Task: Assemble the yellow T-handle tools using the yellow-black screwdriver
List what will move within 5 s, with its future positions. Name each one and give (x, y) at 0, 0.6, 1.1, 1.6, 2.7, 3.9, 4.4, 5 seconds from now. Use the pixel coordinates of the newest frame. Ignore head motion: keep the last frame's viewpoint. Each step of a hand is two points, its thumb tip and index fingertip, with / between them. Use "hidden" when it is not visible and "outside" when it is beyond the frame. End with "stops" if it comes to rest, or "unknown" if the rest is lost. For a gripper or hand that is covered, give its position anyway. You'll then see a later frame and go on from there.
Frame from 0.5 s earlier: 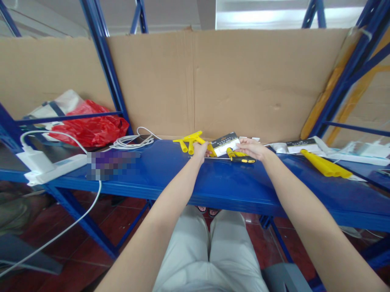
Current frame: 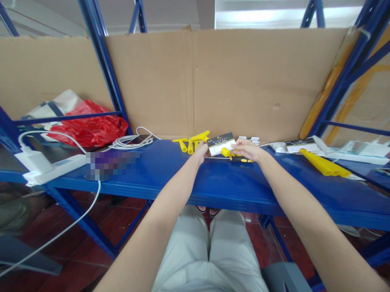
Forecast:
yellow T-handle scraper: (222, 150) (230, 156) (234, 157) (232, 157) (234, 162) (315, 160) (321, 162) (323, 161)
black and white card sleeve: (221, 144) (222, 139) (221, 138) (216, 142) (215, 141) (300, 144) (305, 145) (308, 144)
left hand: (215, 141)/(214, 140) (215, 141)/(219, 141) (208, 128)/(220, 135) (214, 141)/(213, 140) (206, 140)/(200, 136) (216, 148)/(214, 142) (217, 153)/(219, 147) (216, 160)/(218, 155)
right hand: (228, 146)/(235, 145) (227, 140)/(237, 141) (227, 137)/(236, 141) (222, 144)/(228, 142) (219, 151)/(216, 146) (306, 147)/(308, 147) (310, 151)/(307, 152) (295, 137)/(298, 131)

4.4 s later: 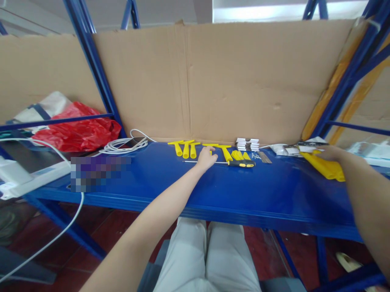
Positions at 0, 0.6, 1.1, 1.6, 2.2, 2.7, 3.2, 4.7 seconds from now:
yellow T-handle scraper: (210, 148) (210, 148) (208, 149) (211, 139) (230, 138) (227, 146) (211, 153) (210, 157)
left hand: (214, 156)/(216, 151) (213, 164)/(215, 158) (206, 153)/(210, 152) (202, 142)/(208, 139) (216, 142)/(221, 140) (219, 154)/(220, 146) (217, 151)/(218, 148) (217, 155)/(216, 154)
right hand: (313, 154)/(310, 154) (297, 139)/(300, 133) (255, 139)/(251, 138) (241, 146)/(240, 142) (253, 136)/(251, 136) (245, 139)/(243, 138) (225, 149)/(223, 148) (251, 162)/(251, 165)

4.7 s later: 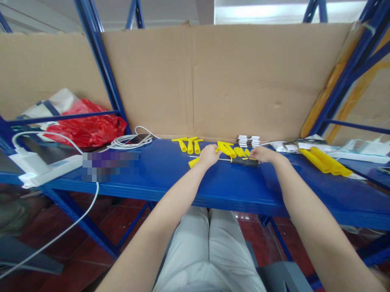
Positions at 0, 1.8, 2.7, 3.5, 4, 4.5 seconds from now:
grey metal blade: (266, 153) (266, 150) (228, 146) (230, 145) (232, 147) (235, 152)
left hand: (220, 151)/(219, 150) (221, 152)/(220, 150) (222, 150)/(221, 148) (224, 150)/(228, 144) (226, 152)/(231, 147) (229, 155)/(239, 151)
right hand: (252, 158)/(252, 161) (262, 146)/(267, 150) (231, 151)/(236, 153) (232, 151)/(234, 153) (232, 148)/(234, 152) (236, 145)/(239, 148)

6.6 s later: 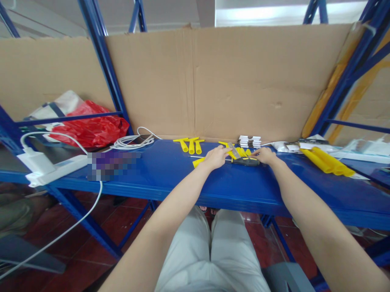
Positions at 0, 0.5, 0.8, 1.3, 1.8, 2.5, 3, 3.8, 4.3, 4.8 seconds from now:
yellow plastic clamp plate: (249, 152) (250, 151) (256, 146) (254, 142) (239, 146) (234, 150) stops
left hand: (227, 153)/(232, 149) (227, 154)/(232, 149) (227, 154)/(232, 149) (227, 154)/(232, 150) (227, 154)/(230, 141) (227, 154)/(228, 140) (227, 153)/(229, 152) (226, 150)/(231, 145) (227, 151)/(233, 147) (229, 154)/(233, 150)
right hand: (249, 156)/(250, 156) (255, 155)/(256, 157) (261, 141)/(259, 141) (254, 138)/(251, 138) (235, 142)/(239, 146) (231, 147)/(234, 150) (231, 146)/(237, 149) (230, 147)/(237, 149) (256, 146)/(252, 145) (259, 155)/(254, 154)

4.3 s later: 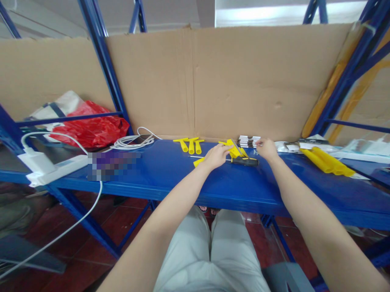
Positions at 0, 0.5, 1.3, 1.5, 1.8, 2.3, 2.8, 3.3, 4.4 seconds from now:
left hand: (227, 151)/(232, 147) (228, 153)/(233, 150) (228, 156)/(232, 154) (228, 157)/(231, 157) (230, 158)/(233, 155) (230, 157)/(233, 155) (231, 156)/(234, 154) (225, 151)/(228, 149) (221, 154)/(226, 144)
right hand: (256, 146)/(252, 145) (259, 155)/(254, 154) (252, 154)/(250, 155) (240, 147)/(239, 148) (235, 148)/(236, 150) (235, 146)/(235, 149) (235, 145)/(237, 140) (229, 149)/(230, 151) (229, 150)/(230, 154)

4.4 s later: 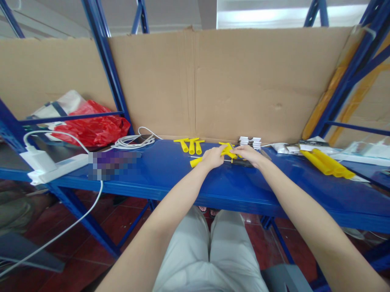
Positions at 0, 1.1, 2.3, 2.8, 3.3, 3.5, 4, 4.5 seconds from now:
right hand: (229, 151)/(230, 154) (259, 159)/(256, 156) (260, 157)/(258, 157) (259, 156)/(257, 156) (258, 156)/(256, 156) (258, 157)/(256, 156) (257, 157)/(255, 156) (256, 153)/(255, 154)

